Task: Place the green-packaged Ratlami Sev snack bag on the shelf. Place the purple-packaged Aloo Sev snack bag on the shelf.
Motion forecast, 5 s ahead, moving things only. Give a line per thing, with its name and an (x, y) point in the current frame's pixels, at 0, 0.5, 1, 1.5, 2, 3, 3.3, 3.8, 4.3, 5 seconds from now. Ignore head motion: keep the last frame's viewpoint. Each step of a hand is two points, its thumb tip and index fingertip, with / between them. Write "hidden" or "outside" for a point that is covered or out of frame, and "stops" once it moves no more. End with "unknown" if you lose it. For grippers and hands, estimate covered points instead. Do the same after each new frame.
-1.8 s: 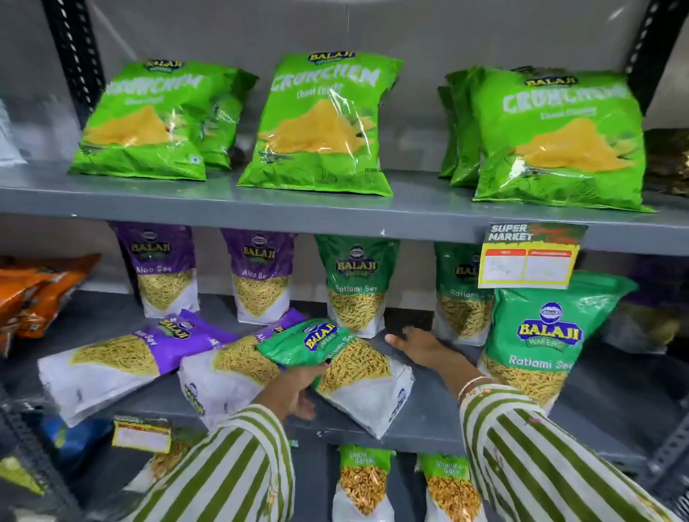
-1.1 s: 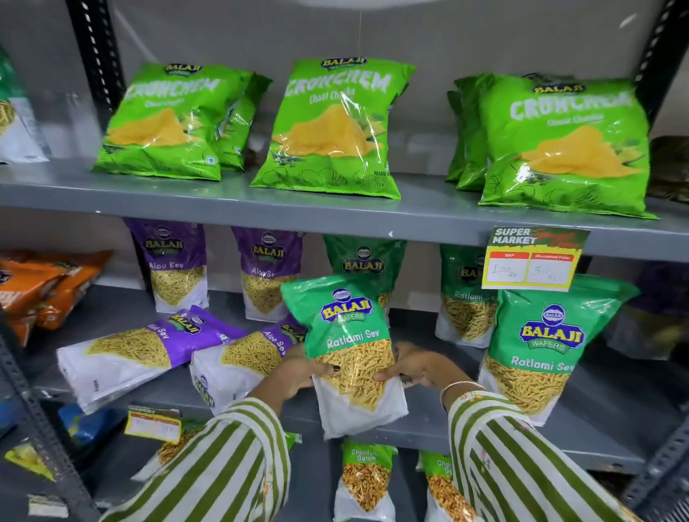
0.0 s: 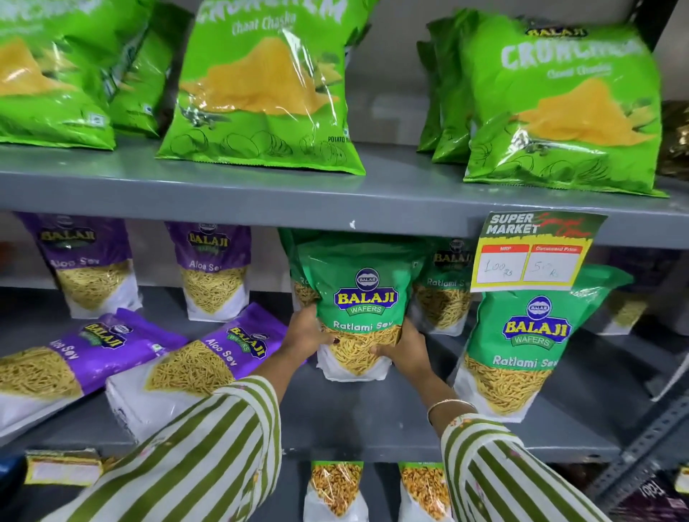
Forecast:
purple Aloo Sev snack bag: (202, 368) (221, 370) (197, 375) (204, 340) (215, 311) (224, 307) stops
purple Aloo Sev snack bag: (59, 368) (59, 368) (59, 368) (59, 368) (59, 368) (49, 367) (65, 375) (23, 386) (59, 314) (115, 302)
left hand: (331, 341)/(324, 315) (201, 354)/(186, 337) (157, 376)/(139, 383) (160, 419)/(166, 380) (187, 385)/(175, 342) (108, 367)/(103, 336) outside outside outside/(4, 360) (73, 361)/(58, 335)
right hand: (372, 354)/(388, 324) (329, 382)/(350, 386) (186, 393)/(192, 409) (193, 394)/(212, 369) (208, 364)/(245, 315) (205, 383)/(229, 385) (71, 381)/(135, 391) outside (22, 383)/(69, 336) (100, 362)/(148, 321)

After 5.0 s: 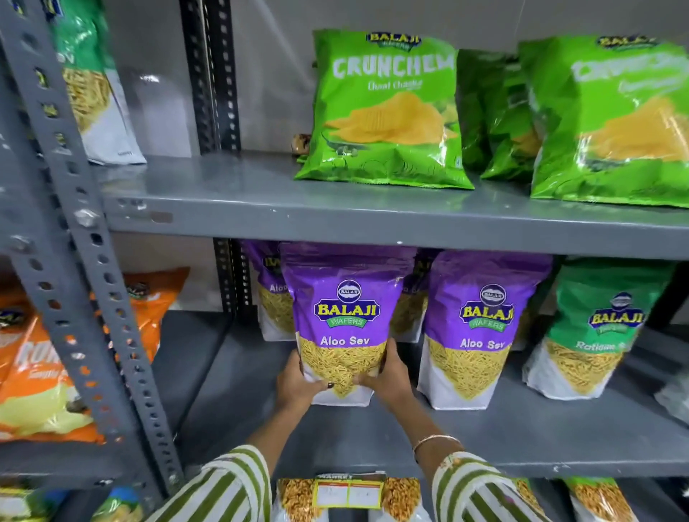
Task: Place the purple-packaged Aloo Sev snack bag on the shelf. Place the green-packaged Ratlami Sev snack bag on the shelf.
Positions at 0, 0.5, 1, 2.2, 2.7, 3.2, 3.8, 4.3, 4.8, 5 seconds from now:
purple Aloo Sev snack bag: (476, 332) (476, 332) (476, 332) (476, 332) (476, 332) (449, 347) (447, 351) (436, 346) (429, 348) (429, 348)
purple Aloo Sev snack bag: (344, 326) (321, 333) (272, 348) (272, 344) (256, 347) stops
left hand: (333, 385)/(314, 359) (303, 407)/(284, 381) (269, 430)/(247, 395) (263, 434)/(230, 394) (452, 412)/(406, 366) (439, 414)/(395, 383) (417, 412)/(392, 377) (408, 421)/(389, 393) (443, 427)/(387, 374) (548, 437)/(506, 385)
right hand: (352, 385)/(374, 343) (324, 410)/(342, 376) (258, 253)/(292, 249) (315, 410)/(335, 387) (475, 395)/(487, 362) (457, 407)/(441, 368) (468, 255)/(479, 254) (444, 420)/(442, 373) (498, 415)/(517, 420) (577, 411)/(592, 394)

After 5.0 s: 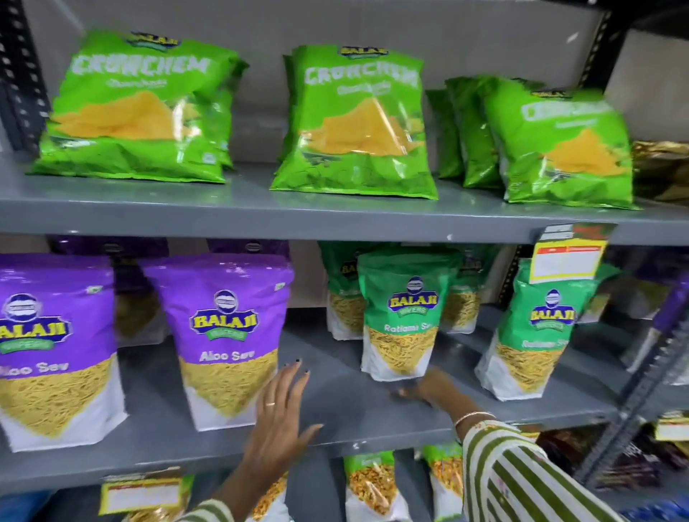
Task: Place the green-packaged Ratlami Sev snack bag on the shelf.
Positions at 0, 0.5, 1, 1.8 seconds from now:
green Ratlami Sev snack bag: (404, 315) (396, 322) (387, 338) (388, 339)
left hand: (328, 414)/(306, 370) (393, 383)/(360, 363) (382, 388)/(343, 366) (385, 390)/(344, 370)
right hand: (386, 389)/(417, 373) (396, 377)/(402, 357) (400, 276)/(422, 268) (377, 279)/(400, 270)

